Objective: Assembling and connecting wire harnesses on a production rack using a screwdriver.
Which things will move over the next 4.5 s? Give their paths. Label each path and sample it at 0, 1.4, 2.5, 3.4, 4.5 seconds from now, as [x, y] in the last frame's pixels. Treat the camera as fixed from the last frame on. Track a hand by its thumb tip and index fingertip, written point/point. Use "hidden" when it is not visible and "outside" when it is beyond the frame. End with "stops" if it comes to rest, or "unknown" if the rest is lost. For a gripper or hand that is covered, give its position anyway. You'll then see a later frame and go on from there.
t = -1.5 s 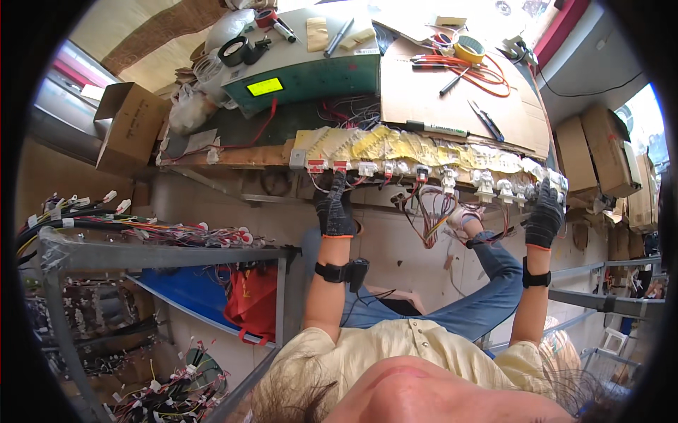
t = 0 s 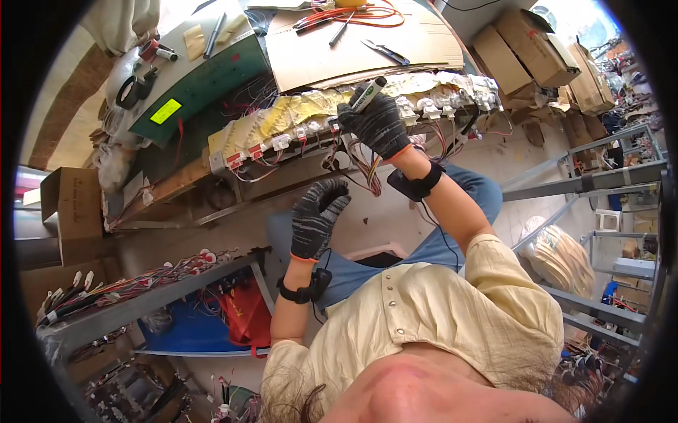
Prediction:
black and white marker pen: [367, 96] [326, 51] stops
multicolored wire harness: [368, 169] [355, 164] [342, 146] [343, 235] [409, 282]
left hand: [347, 201]/[341, 189] [296, 184]/[282, 173] [303, 159]/[299, 145] [316, 305]/[307, 295] [393, 316]/[401, 302]
right hand: [341, 109]/[351, 113] [340, 211]/[341, 211] [309, 158]/[311, 148] [459, 108]/[460, 104] [445, 256]/[445, 244]

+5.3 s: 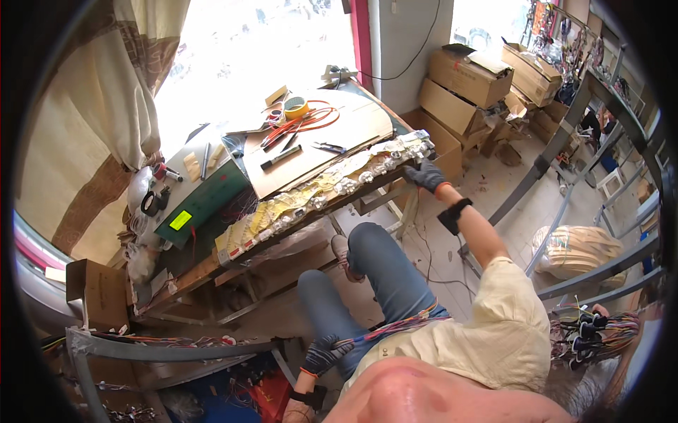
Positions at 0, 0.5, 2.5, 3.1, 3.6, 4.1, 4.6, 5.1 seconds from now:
multicolored wire harness: [397, 327] [408, 244] hidden hidden hidden hidden hidden hidden
multicolored wire harness: hidden hidden hidden hidden hidden hidden [352, 313] [323, 318]
left hand: [352, 346]/[344, 345] [372, 296]/[374, 294] [296, 333]/[302, 317] unknown
right hand: [412, 165]/[423, 161] [432, 296]/[433, 288] unknown

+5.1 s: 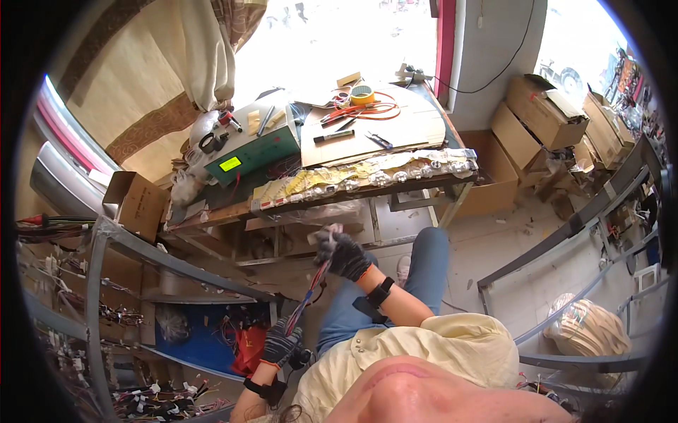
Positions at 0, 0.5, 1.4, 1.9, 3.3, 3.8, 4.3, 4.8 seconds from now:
multicolored wire harness: [311, 291] [364, 302] [352, 327] [341, 329] [311, 318] [310, 326] [302, 321] [305, 307]
left hand: [300, 332]/[294, 322] [337, 322]/[334, 312] [334, 335]/[333, 314] [260, 261]/[246, 236] [257, 272]/[270, 270] [277, 303]/[279, 287] [279, 298]/[278, 284] [281, 293]/[277, 282]
right hand: [343, 232]/[324, 232] [479, 248]/[467, 240] [377, 298]/[380, 285] [435, 262]/[429, 259] [344, 326]/[331, 323] [284, 234]/[276, 225] [281, 219]/[275, 220] [274, 216]/[273, 223]

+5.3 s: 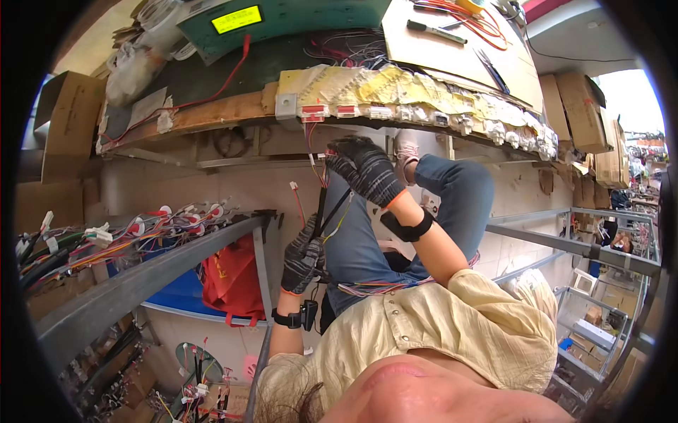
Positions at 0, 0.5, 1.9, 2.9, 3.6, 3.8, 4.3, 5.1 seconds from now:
multicolored wire harness: [360, 289] [368, 281] [374, 275] [389, 270] [398, 246] [401, 244] [405, 234] [403, 209]
left hand: [317, 246]/[315, 218] [326, 227]/[324, 201] [328, 209]/[333, 188] [358, 201]/[365, 190] [388, 191]/[391, 199] [388, 188]/[393, 199] [388, 188]/[397, 186] [364, 183]/[360, 167]
right hand: [335, 158]/[335, 145] [345, 132]/[341, 132] [373, 138]/[362, 130] [398, 151]/[386, 142] [402, 132]/[390, 135] [409, 129]/[397, 131] [417, 144]/[408, 144] [427, 128]/[417, 138]

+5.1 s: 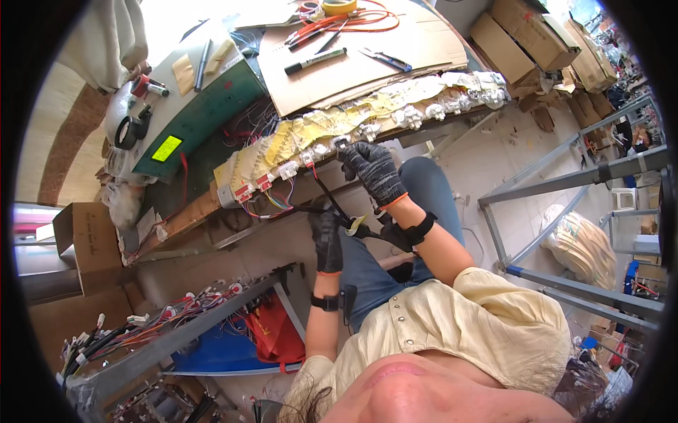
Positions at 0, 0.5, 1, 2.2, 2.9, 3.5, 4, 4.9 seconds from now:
multicolored wire harness: [366, 231] [392, 240] [399, 249] [396, 223] [385, 217] [396, 173] [411, 213] [421, 199]
left hand: [326, 221]/[321, 208] [441, 254]/[432, 245] [419, 256]/[417, 255] [372, 187]/[377, 184] [380, 183]/[378, 174] [383, 168]/[369, 169] [418, 228]/[403, 222] [403, 190]/[406, 189]
right hand: [344, 153]/[344, 166] [445, 284]/[429, 269] [375, 312]/[358, 305] [388, 185]/[389, 175] [367, 166]/[375, 167] [427, 175]/[416, 177] [371, 253]/[357, 243] [437, 153]/[433, 146]

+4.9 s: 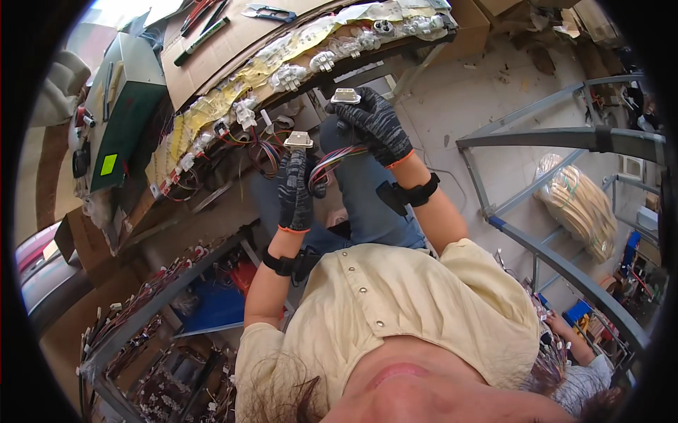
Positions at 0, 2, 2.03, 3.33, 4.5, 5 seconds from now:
multicolored wire harness: [326, 164] [377, 151] [375, 152] [339, 116] [342, 113] [340, 108]
left hand: [303, 157]/[310, 153] [386, 164]/[365, 140] [388, 167]/[365, 144] [358, 131]/[352, 135] [368, 120]/[364, 101] [364, 117]/[361, 103]
right hand: [343, 106]/[342, 98] [377, 149]/[372, 144] [378, 153]/[372, 146] [369, 111]/[368, 95] [372, 84]/[363, 83] [366, 77]/[358, 78]

